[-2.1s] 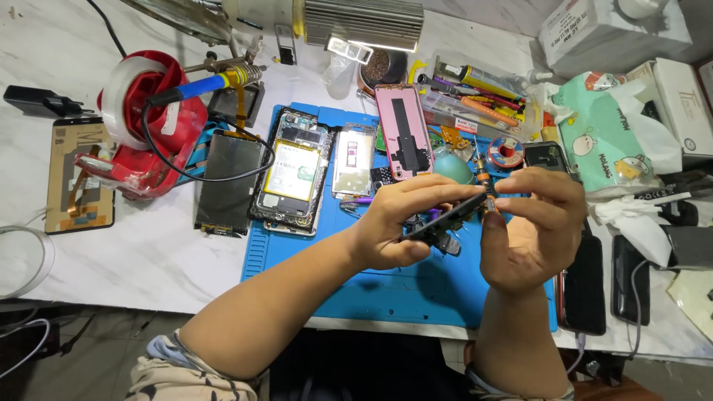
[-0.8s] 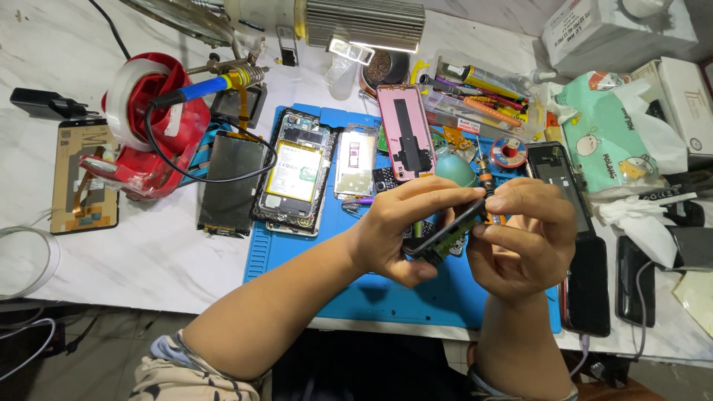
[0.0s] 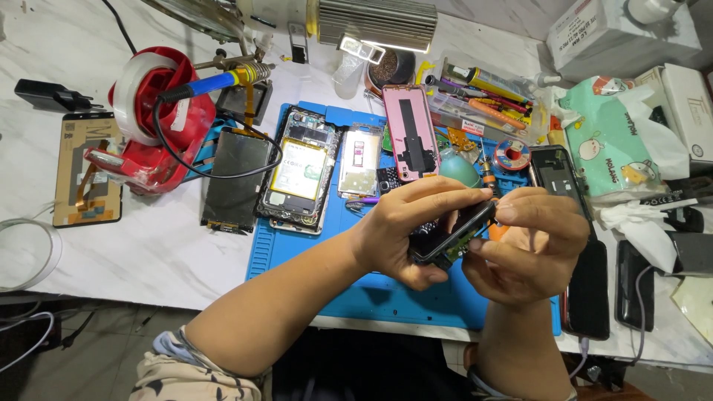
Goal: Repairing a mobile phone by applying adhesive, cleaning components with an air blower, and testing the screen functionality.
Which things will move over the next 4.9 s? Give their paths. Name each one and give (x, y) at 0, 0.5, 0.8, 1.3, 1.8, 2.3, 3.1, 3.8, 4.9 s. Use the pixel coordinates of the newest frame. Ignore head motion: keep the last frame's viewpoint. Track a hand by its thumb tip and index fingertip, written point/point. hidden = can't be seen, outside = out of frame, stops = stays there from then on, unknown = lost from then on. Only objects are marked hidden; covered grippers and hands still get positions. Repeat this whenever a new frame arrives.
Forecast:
opened black phone with exposed battery: (452, 234) (452, 233) (450, 221) (405, 174) (450, 219) (453, 219) (455, 237) (444, 228) (367, 153)
left hand: (440, 281)/(481, 196) (442, 279)/(480, 195) (432, 264)/(476, 183) (380, 182)/(439, 131) (443, 268)/(477, 181) (444, 266)/(478, 183) (426, 249)/(493, 223) (423, 230)/(486, 221) (307, 106)/(368, 101)
right hand: (469, 248)/(477, 247) (469, 242)/(481, 246) (491, 240)/(503, 234) (441, 180)/(446, 178) (456, 229)/(477, 226) (460, 230)/(474, 229) (479, 249)/(500, 261) (543, 201)/(559, 192) (429, 141)/(434, 127)

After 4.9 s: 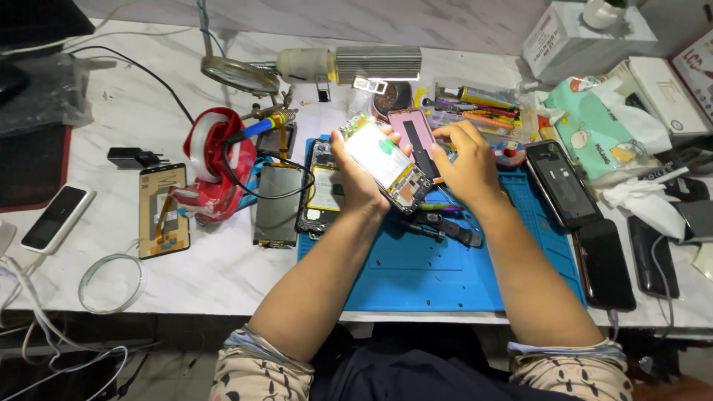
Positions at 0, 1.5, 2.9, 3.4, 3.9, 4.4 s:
opened black phone with exposed battery: (384, 163) (433, 207) (420, 199) (420, 198) (409, 190) (414, 188)
small translucent squeeze bottle: (341, 98) (449, 116) (408, 98) (407, 98) (338, 106) (348, 105)
left hand: (333, 132)/(379, 122) (386, 165)/(435, 164) (379, 178)/(427, 170) (376, 180)/(428, 170) (371, 174)/(412, 160) (373, 174)/(414, 156)
right hand: (433, 146)/(435, 135) (460, 116)/(451, 110) (426, 99)/(414, 111) (420, 103)/(407, 87) (343, 110)/(379, 115) (419, 99)/(443, 105)

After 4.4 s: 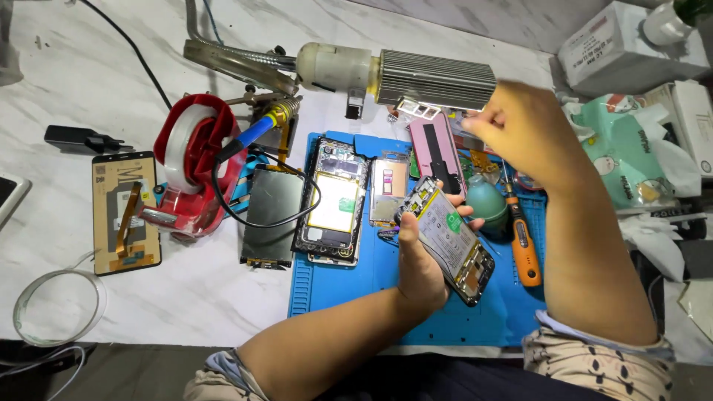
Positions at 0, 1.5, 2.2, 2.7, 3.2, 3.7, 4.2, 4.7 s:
opened black phone with exposed battery: (448, 238) (440, 219) (456, 235) (445, 221) (453, 227) stops
purple and green toothbrush: hidden hidden (519, 188) (482, 147) (470, 158) (480, 156) (482, 154) (479, 162)
left hand: (402, 218)/(447, 191) (394, 195)/(448, 162) (425, 197)/(470, 181) (422, 182)/(462, 177) (425, 184)/(471, 179) (430, 184)/(476, 180) (429, 183)/(475, 180) (437, 186)/(478, 181)
right hand: (465, 122)/(493, 135) (455, 240)/(463, 240) (537, 199)/(527, 184) (504, 141)/(486, 144) (480, 147)/(472, 157) (492, 145)/(479, 153) (496, 141)/(485, 153) (490, 154)/(481, 160)

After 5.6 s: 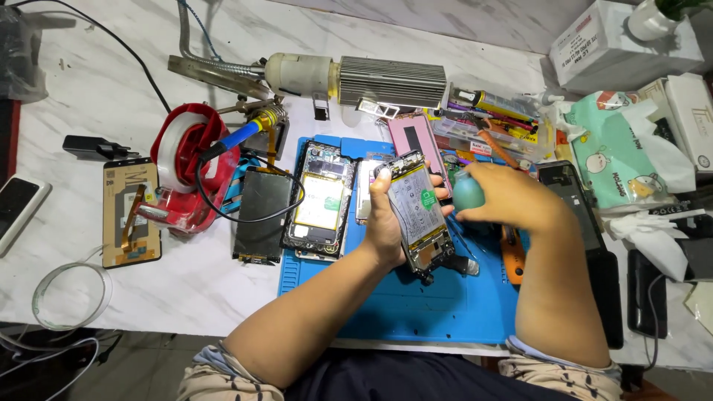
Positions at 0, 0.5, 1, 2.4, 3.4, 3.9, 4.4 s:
opened black phone with exposed battery: (416, 212) (426, 225) (429, 231) (431, 235) stops
green rubber air blower: (470, 197) (497, 137) (474, 166) (494, 172) (494, 171) (500, 164) (500, 161)
left hand: (381, 176)/(435, 174) (404, 181)/(445, 177) (416, 185)/(456, 193) (418, 190)/(460, 201) (420, 188)/(462, 201) (421, 189)/(458, 190) (418, 194)/(457, 197)
right hand: (459, 221)/(462, 183) (481, 164)/(550, 105) (455, 171)/(517, 156) (478, 170)/(535, 158) (477, 166)/(533, 159) (483, 159)/(536, 155) (497, 157)/(539, 158)

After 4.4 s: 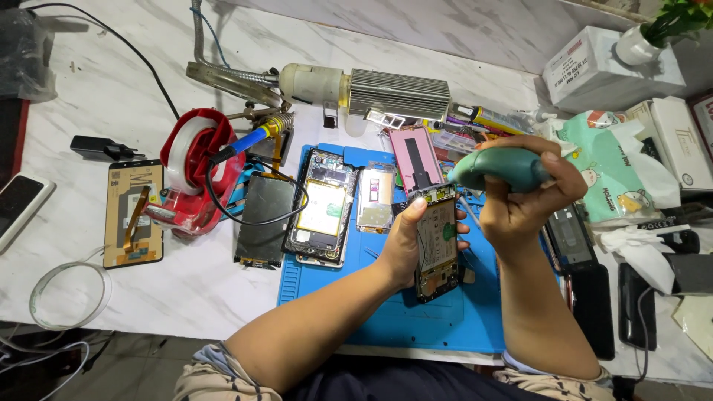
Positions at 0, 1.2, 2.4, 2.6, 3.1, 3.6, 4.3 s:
green rubber air blower: (502, 168) (521, 164) (485, 202) (485, 211) hidden hidden hidden
left hand: (422, 200)/(458, 204) (416, 191)/(467, 205) (419, 186)/(476, 210) (425, 190)/(479, 210) (430, 192)/(486, 218) (440, 203)/(485, 219) (400, 212)/(437, 194)
right hand: (499, 165)/(540, 165) (519, 164)/(564, 147) (478, 218)/(472, 182) (482, 224)/(468, 187) (463, 192)/(462, 192) (461, 210)/(472, 179) (446, 198)/(449, 188)

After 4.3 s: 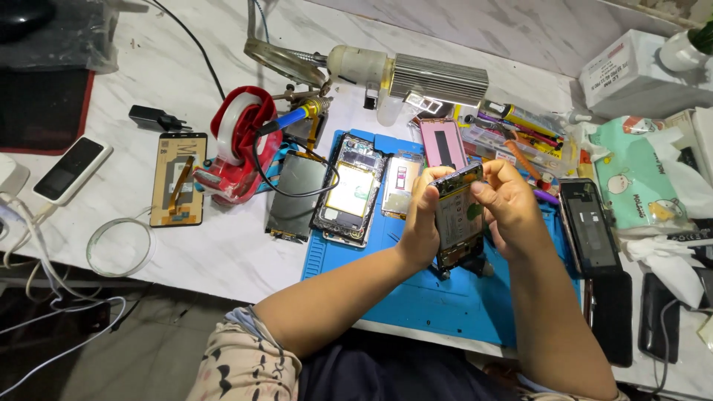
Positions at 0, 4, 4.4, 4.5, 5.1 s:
opened black phone with exposed battery: (460, 216) hidden (472, 221) (469, 223) (419, 258)
white charging cable: hidden outside outside outside (42, 348)
left hand: (429, 188)/(465, 177) outside outside outside (48, 337)/(31, 332)

